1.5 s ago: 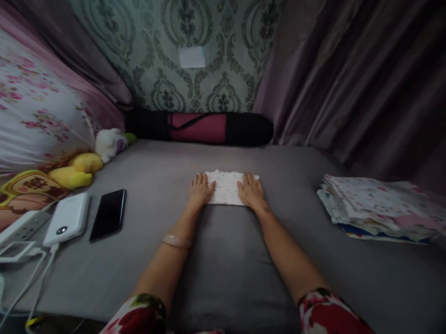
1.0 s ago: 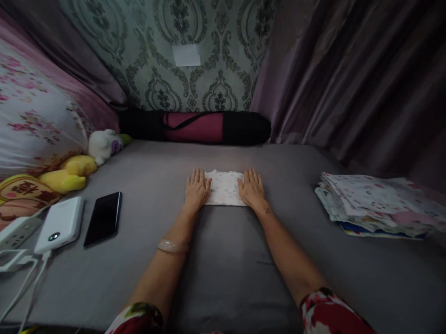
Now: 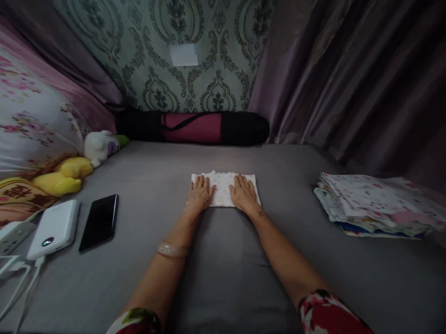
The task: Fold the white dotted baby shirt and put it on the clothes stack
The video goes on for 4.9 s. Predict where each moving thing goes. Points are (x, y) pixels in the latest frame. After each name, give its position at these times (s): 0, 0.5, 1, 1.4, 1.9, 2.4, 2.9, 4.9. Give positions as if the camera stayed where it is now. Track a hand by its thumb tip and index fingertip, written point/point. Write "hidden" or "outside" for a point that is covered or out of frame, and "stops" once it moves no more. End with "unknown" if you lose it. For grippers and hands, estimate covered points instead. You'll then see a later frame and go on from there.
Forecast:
left hand: (214, 186)/(208, 178) (224, 190)/(222, 181) (217, 180)/(215, 173) (221, 189)/(220, 180) (220, 188)/(221, 179) (216, 184)/(213, 175) (210, 183)/(202, 176) (191, 182)/(191, 177)
right hand: (232, 186)/(236, 176) (227, 188)/(229, 178) (216, 194)/(216, 179) (224, 188)/(223, 177) (224, 187)/(223, 177) (228, 184)/(231, 175) (236, 183)/(241, 174) (205, 182)/(210, 173)

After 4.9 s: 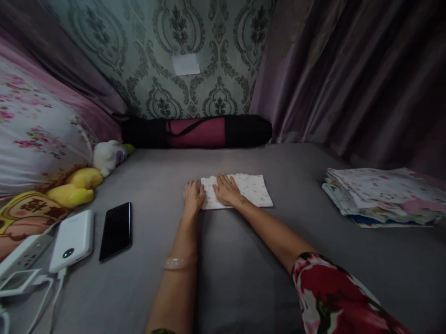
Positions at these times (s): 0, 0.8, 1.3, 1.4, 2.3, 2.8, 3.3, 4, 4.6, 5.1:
white dotted baby shirt: (235, 190) (235, 190) (235, 190) (235, 190) (235, 190) (237, 192) (238, 190) (250, 185) (243, 185) (238, 185)
left hand: (201, 186)/(200, 181) (193, 186)/(195, 179) (200, 185)/(202, 178) (206, 186)/(210, 179) (212, 181)/(214, 178) (209, 183)/(213, 180) (211, 180)/(213, 176) (215, 171)/(215, 172) (207, 199)/(217, 196) (226, 182)/(229, 175)
right hand: (215, 184)/(218, 175) (203, 191)/(206, 181) (214, 189)/(217, 178) (219, 188)/(222, 178) (249, 181)/(248, 176) (260, 179)/(252, 175) (259, 176)/(255, 175) (278, 169)/(273, 168) (272, 195)/(262, 197) (246, 179)/(241, 172)

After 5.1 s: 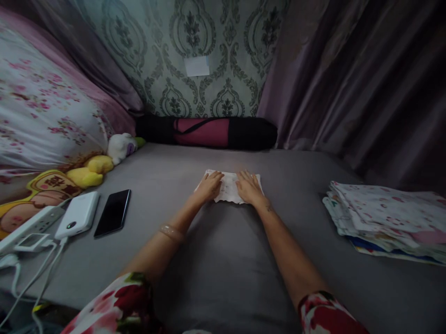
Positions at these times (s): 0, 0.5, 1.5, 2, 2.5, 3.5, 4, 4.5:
left hand: (219, 183)/(224, 176) (231, 182)/(230, 175) (208, 184)/(208, 176) (207, 184)/(209, 176) (207, 183)/(209, 175) (196, 179)/(200, 171) (191, 179)/(195, 171) (196, 181)/(200, 172)
right hand: (239, 182)/(237, 175) (237, 185)/(236, 177) (245, 179)/(249, 173) (237, 181)/(241, 174) (226, 183)/(231, 175) (206, 179)/(212, 172) (201, 178)/(207, 170) (209, 180)/(216, 172)

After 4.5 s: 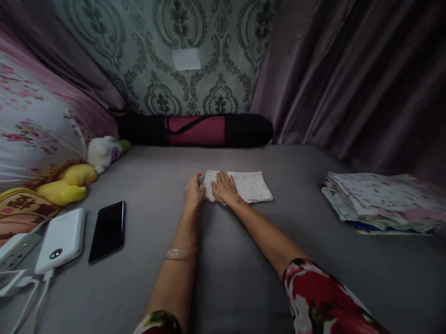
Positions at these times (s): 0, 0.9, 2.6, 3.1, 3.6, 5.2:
white dotted baby shirt: (238, 186) (238, 186) (239, 190) (242, 191) (339, 183) (400, 196)
left hand: (199, 184)/(201, 174) (206, 185)/(210, 176) (213, 184)/(209, 186) (219, 179)/(214, 181) (300, 160)/(294, 157) (387, 203)/(376, 190)
right hand: (213, 181)/(218, 173) (236, 181)/(241, 173) (261, 186)/(260, 183) unknown

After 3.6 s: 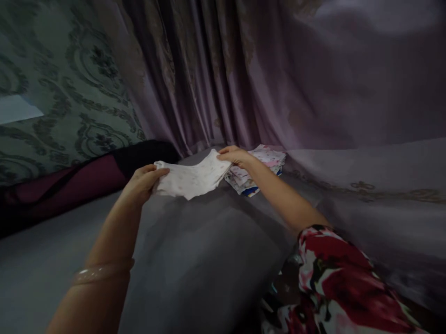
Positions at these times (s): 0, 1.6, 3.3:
white dotted baby shirt: (193, 178) (251, 161) (246, 163)
left hand: (171, 171)/(165, 171) (248, 169)/(242, 163) outside
right hand: (217, 159)/(216, 156) (261, 150)/(261, 149) (186, 207)/(186, 213)

